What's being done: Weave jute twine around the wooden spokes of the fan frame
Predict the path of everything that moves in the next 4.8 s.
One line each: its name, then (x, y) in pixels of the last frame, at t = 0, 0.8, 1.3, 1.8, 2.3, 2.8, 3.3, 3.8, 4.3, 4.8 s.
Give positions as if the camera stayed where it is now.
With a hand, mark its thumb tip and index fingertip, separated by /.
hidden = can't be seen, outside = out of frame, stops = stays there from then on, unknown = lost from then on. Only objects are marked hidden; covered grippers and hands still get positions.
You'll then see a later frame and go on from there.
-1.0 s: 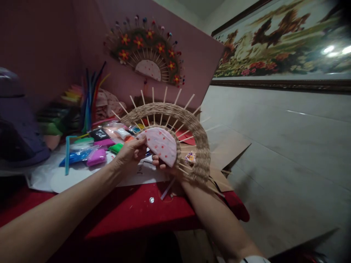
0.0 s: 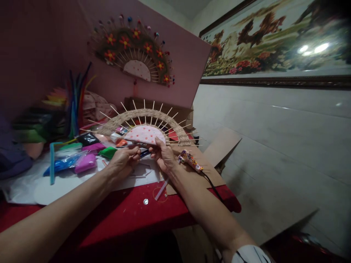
woven jute fan frame with wooden spokes: (146, 128) (149, 127) (148, 127) (149, 127) (150, 126) (149, 128) (149, 126) (136, 125) (120, 112) (122, 115)
left hand: (142, 150)/(139, 148) (149, 151)/(149, 150) (147, 152)/(148, 154) (146, 154)/(146, 156) (151, 151)/(151, 152) (152, 154)/(149, 157) (147, 152)/(148, 156) (142, 137)/(145, 139) (130, 127)/(127, 125) (131, 130)/(129, 128)
right hand: (155, 137)/(153, 140) (159, 135)/(156, 139) (160, 134)/(156, 139) (160, 134)/(156, 139) (158, 136)/(155, 139) (158, 135)/(154, 140) (155, 137)/(153, 141) (154, 139)/(148, 143) (163, 136)/(164, 136) (164, 137)/(164, 138)

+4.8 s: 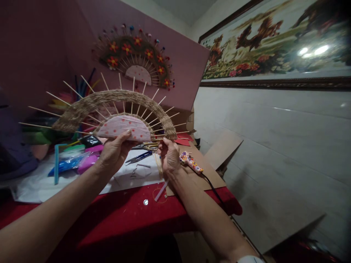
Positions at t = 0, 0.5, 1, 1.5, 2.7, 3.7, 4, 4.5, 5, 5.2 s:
right hand: (164, 138)/(164, 140) (161, 140)/(162, 139) (165, 139)/(166, 141) (165, 139)/(165, 142) (165, 140)/(165, 143) (165, 140)/(166, 143) (167, 138)/(165, 141) (177, 135)/(167, 141) (167, 136)/(167, 142) (167, 136)/(166, 143)

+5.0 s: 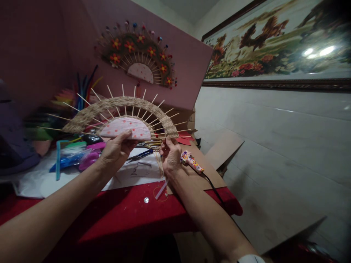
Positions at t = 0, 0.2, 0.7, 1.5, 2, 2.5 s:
right hand: (168, 135)/(168, 140) (169, 135)/(168, 141) (166, 138)/(166, 141) (156, 140)/(157, 140) (155, 141)/(156, 143) (149, 146)/(149, 150)

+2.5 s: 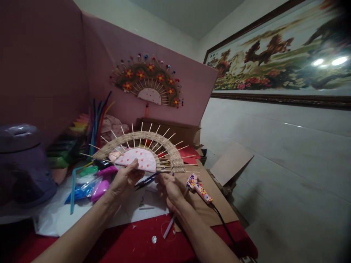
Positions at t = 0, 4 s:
left hand: (140, 162)/(139, 161) (144, 168)/(145, 169)

